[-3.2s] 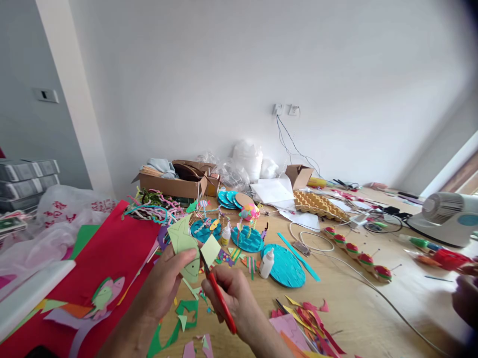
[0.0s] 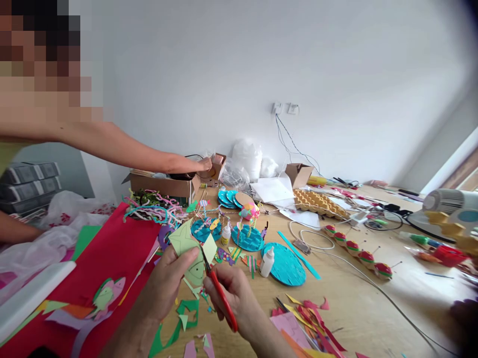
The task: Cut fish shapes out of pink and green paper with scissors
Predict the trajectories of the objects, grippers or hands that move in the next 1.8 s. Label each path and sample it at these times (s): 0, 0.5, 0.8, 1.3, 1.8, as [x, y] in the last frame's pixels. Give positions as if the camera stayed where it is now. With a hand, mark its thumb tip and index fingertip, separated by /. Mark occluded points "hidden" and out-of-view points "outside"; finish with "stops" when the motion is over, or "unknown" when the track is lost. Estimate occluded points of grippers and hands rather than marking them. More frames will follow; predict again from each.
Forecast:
left hand: [198, 246]/[199, 244] [200, 248]/[207, 240] [201, 249]/[209, 237] [201, 250]/[207, 236] [200, 249]/[207, 249]

